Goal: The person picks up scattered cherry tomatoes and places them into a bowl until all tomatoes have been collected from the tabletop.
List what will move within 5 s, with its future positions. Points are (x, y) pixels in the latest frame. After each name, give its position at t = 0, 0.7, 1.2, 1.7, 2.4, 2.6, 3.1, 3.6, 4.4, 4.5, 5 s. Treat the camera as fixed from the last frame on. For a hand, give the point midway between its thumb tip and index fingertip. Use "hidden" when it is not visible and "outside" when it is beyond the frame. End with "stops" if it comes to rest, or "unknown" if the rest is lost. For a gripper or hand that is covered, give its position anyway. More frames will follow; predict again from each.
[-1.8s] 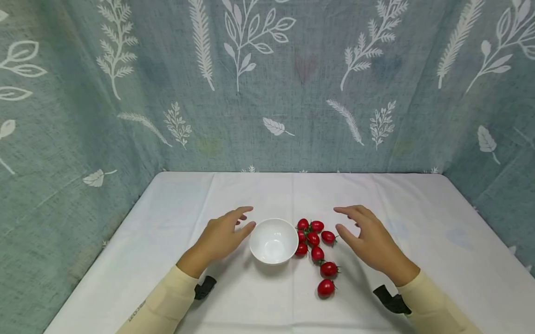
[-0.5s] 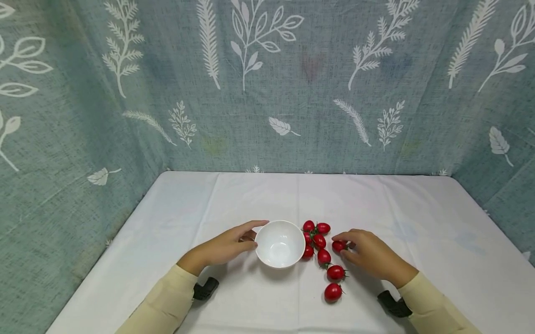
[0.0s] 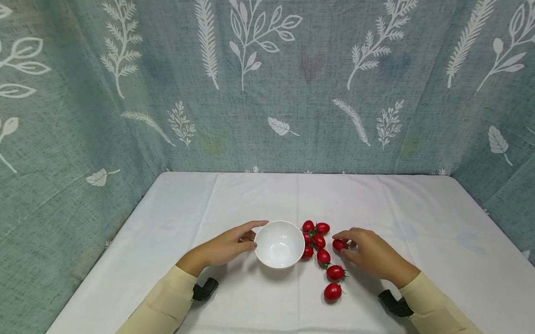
red cherry tomato: (339, 245) (332, 236) (315, 235) (298, 239) (288, 242) (288, 243) (285, 246) (285, 248) stops
right hand: (327, 245) (319, 239) (303, 237) (286, 241) (277, 244) (276, 244) (276, 247) (274, 248) (296, 230) (301, 228) (310, 226)

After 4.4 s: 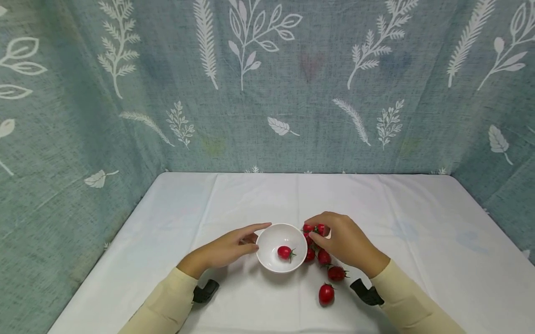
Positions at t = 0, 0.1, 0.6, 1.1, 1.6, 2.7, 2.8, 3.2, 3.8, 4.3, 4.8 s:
red cherry tomato: (323, 229) (323, 229) (323, 229) (324, 228) (326, 232) (328, 228) (327, 227) (325, 225) (314, 230) (298, 237) (290, 240)
right hand: (297, 232) (301, 228) (310, 227) (312, 231) (314, 234) (315, 230) (315, 230) (313, 229) (301, 232) (287, 238) (278, 241)

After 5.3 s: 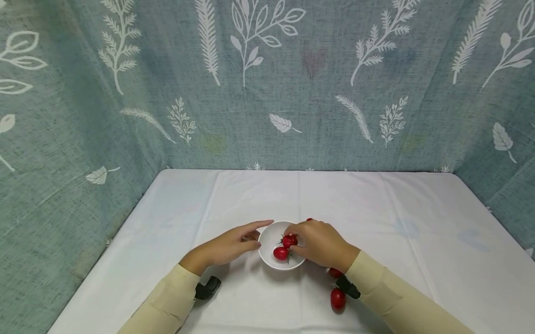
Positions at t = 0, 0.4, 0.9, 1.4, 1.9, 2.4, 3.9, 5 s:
red cherry tomato: (327, 255) (327, 255) (327, 255) (327, 255) (327, 255) (327, 255) (329, 251) (318, 238)
right hand: (278, 243) (276, 245) (278, 243) (293, 237) (312, 238) (315, 248) (314, 252) (304, 240)

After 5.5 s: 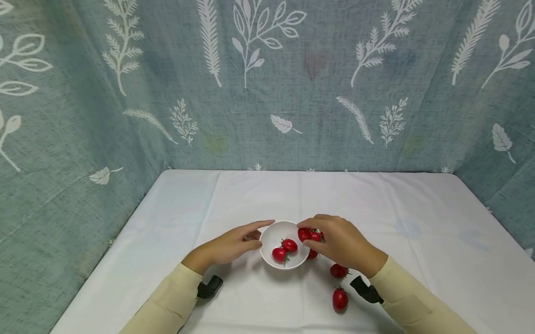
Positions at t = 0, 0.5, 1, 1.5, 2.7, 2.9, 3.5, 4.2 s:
red cherry tomato: (304, 234) (296, 236) (293, 240) (291, 242) stops
right hand: (291, 236) (283, 239) (280, 243) (279, 245) (299, 236) (303, 235) (312, 236) (316, 236)

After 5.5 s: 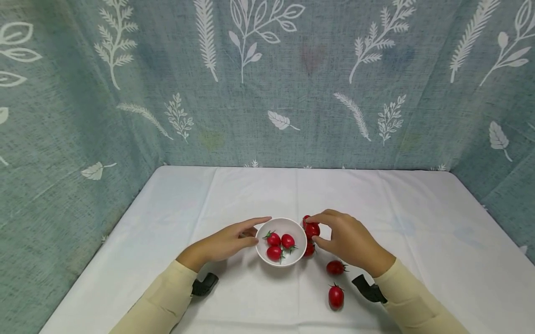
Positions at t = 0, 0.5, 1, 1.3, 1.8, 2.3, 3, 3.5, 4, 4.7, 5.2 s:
red cherry tomato: (313, 230) (301, 236) (295, 241) (293, 240) (288, 240) (290, 241) (287, 243) (291, 245) stops
right hand: (300, 231) (289, 238) (282, 243) (279, 243) (274, 245) (277, 245) (274, 246) (280, 236) (295, 225) (304, 228) (305, 227)

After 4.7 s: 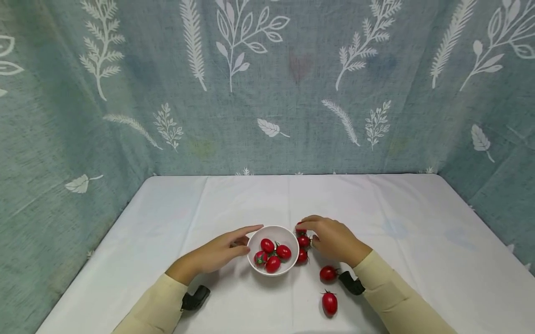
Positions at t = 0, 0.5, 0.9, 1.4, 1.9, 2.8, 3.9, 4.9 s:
red cherry tomato: (301, 231) (305, 229) (307, 229) (309, 228) (312, 231) (303, 227) (281, 245) (276, 250)
right hand: (296, 234) (297, 233) (298, 232) (298, 233) (298, 234) (289, 230) (269, 247) (265, 251)

